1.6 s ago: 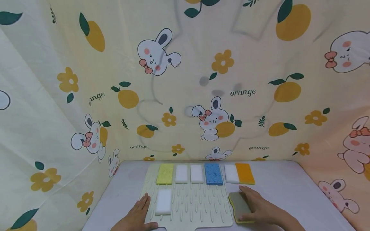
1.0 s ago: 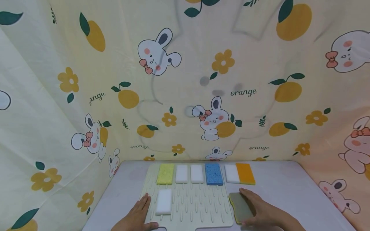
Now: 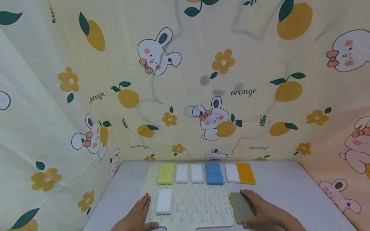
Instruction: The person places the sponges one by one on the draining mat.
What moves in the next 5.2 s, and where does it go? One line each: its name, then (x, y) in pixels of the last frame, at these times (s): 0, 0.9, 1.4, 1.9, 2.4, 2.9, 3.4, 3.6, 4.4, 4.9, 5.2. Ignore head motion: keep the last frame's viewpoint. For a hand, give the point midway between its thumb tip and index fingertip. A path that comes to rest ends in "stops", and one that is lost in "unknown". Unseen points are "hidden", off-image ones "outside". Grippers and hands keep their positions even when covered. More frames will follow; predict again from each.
gray and yellow scouring sponge: (242, 208) (244, 205) (237, 201) (226, 199) (216, 199) (207, 198) (199, 197) (195, 197) (186, 198) (184, 198) (183, 199)
right hand: (243, 206) (245, 204) (239, 200) (228, 199) (218, 197) (209, 197) (201, 197) (198, 197) (189, 197) (186, 198) (185, 199)

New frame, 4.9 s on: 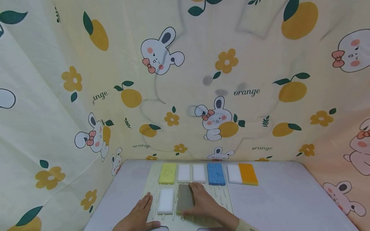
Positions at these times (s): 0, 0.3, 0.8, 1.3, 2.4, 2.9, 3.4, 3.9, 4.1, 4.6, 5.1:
right hand: (188, 198) (187, 198) (187, 198) (187, 198) (203, 193) (216, 191) (231, 185) (240, 179) (243, 176) (249, 173) (251, 173)

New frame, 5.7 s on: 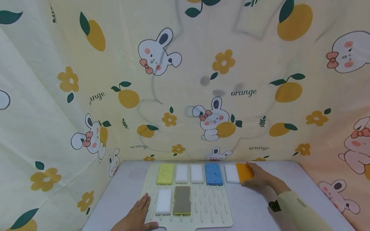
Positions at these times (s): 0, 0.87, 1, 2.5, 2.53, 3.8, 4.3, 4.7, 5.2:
orange sponge: (245, 173) (249, 174) (250, 174) (234, 179) (233, 179) (211, 196) (206, 200) (202, 201) (201, 202)
right hand: (248, 173) (252, 174) (253, 174) (235, 179) (234, 179) (213, 196) (207, 199) (204, 200) (202, 201)

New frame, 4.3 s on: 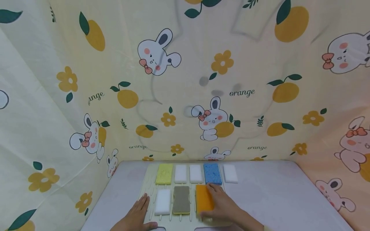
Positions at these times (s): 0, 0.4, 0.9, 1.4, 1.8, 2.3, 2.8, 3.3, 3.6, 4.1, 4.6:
right hand: (206, 199) (203, 200) (201, 201) (201, 201) (204, 195) (216, 185) (224, 179) (231, 175) (233, 174) stops

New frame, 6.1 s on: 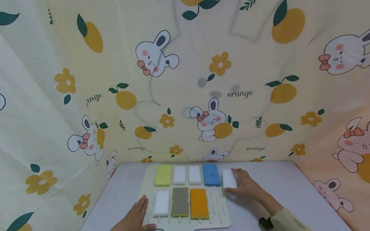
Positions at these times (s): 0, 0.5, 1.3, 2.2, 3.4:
white sponge: (230, 180) (225, 187) (220, 200) (217, 204) (218, 204)
right hand: (232, 179) (227, 186) (222, 198) (218, 203) unknown

